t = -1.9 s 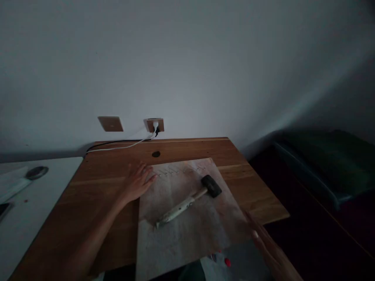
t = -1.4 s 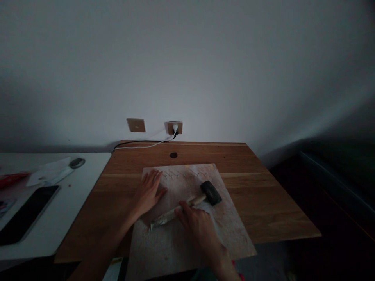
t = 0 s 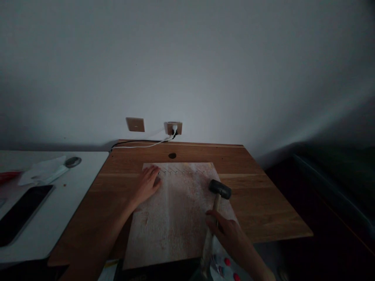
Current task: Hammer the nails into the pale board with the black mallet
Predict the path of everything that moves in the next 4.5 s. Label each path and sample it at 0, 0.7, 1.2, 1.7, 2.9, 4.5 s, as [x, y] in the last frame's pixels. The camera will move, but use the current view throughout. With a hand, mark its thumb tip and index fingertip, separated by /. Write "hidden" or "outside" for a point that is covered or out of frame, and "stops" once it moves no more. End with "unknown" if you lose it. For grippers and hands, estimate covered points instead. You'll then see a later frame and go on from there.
left hand: [159, 179]/[162, 170] [157, 171]/[165, 173] [169, 179]/[170, 174] [163, 172]/[168, 174] [173, 170]/[171, 172] [161, 222]/[161, 194]
right hand: [209, 219]/[205, 216] [200, 173]/[202, 168] [195, 172]/[197, 170] [193, 175]/[192, 175] [180, 173]/[182, 172] unknown

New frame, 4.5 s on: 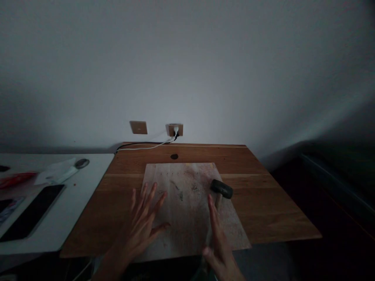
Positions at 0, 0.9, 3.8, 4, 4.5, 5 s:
black mallet: [217, 208] [217, 208] [215, 217] [213, 217] [214, 219] [220, 220]
pale wooden board: [186, 207] [184, 205] [174, 224] stops
left hand: [163, 220]/[163, 193] [144, 236]/[146, 216] [138, 228]/[141, 219] [138, 227]/[140, 218] [138, 226]/[140, 217] [139, 224]/[140, 215]

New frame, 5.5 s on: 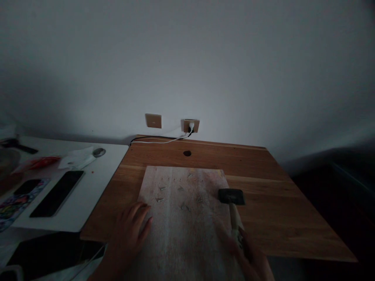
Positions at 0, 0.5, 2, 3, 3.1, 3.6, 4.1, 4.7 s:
black mallet: [234, 220] [219, 222] [233, 222] [241, 224] [242, 224] [229, 218] [238, 220] [239, 220]
small metal nail: hidden hidden hidden hidden [159, 199] [161, 195] [206, 181] [212, 178]
left hand: [149, 218]/[150, 209] [150, 220]/[152, 210] [151, 220]/[153, 211] [150, 223]/[152, 213] [150, 222]/[154, 212] [157, 202]/[162, 201] [205, 182]/[209, 183] [206, 181]/[215, 182]
right hand: [232, 238]/[231, 227] [221, 241]/[225, 227] [235, 242]/[235, 224] unknown

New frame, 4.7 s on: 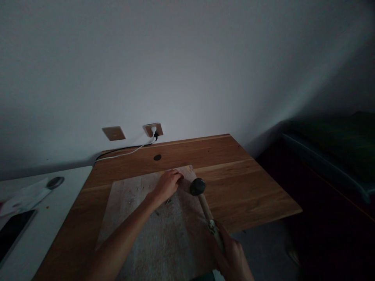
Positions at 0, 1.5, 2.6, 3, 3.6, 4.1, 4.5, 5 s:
black mallet: [206, 210] [191, 194] [197, 210] [198, 212] [196, 210] [196, 210] [195, 202] [185, 195]
small metal nail: hidden hidden hidden [172, 196] [171, 177] stops
left hand: [175, 181]/[184, 180] [179, 182]/[182, 173] [165, 199]/[170, 194] [165, 205]/[171, 206] [170, 180]/[174, 180] [172, 182]/[175, 181] [170, 182]/[174, 177] [170, 183]/[174, 175]
right hand: [210, 231]/[208, 223] [189, 201]/[191, 199] [196, 223]/[199, 218] [195, 225]/[196, 219] [195, 224]/[196, 219] [194, 224]/[197, 219] [193, 213]/[195, 209] [181, 204]/[185, 200]

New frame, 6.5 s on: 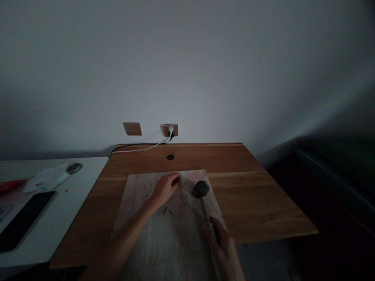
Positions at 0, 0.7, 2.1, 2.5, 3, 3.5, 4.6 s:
black mallet: [206, 212] [203, 210] [198, 212] [198, 212] [198, 212] [198, 213] [179, 199]
left hand: [177, 184]/[180, 184] [176, 185]/[179, 184] [170, 183]/[176, 177] [170, 183]/[177, 185] [167, 184]/[172, 183] [168, 185]/[173, 182] [167, 187]/[174, 175]
right hand: [205, 224]/[205, 218] [203, 221]/[203, 215] [197, 225]/[198, 223] [198, 225]/[197, 225] [197, 225]/[197, 223] [196, 224]/[196, 224] [175, 206]/[178, 207]

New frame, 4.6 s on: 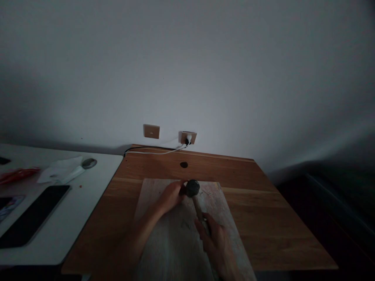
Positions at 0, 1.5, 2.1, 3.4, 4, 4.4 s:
black mallet: [199, 211] [209, 227] [209, 228] [194, 215] [210, 232] [210, 232]
small metal nail: hidden hidden hidden hidden [157, 207] [164, 199]
left hand: [184, 196]/[191, 184] [176, 192]/[182, 197] [178, 193]/[184, 192] [175, 195]/[182, 183] [153, 212]/[157, 206] [162, 203]/[166, 204]
right hand: [197, 218]/[195, 219] [209, 238]/[203, 237] [208, 238]/[203, 238] [191, 218]/[189, 220] [210, 243]/[207, 239] [210, 243]/[207, 238]

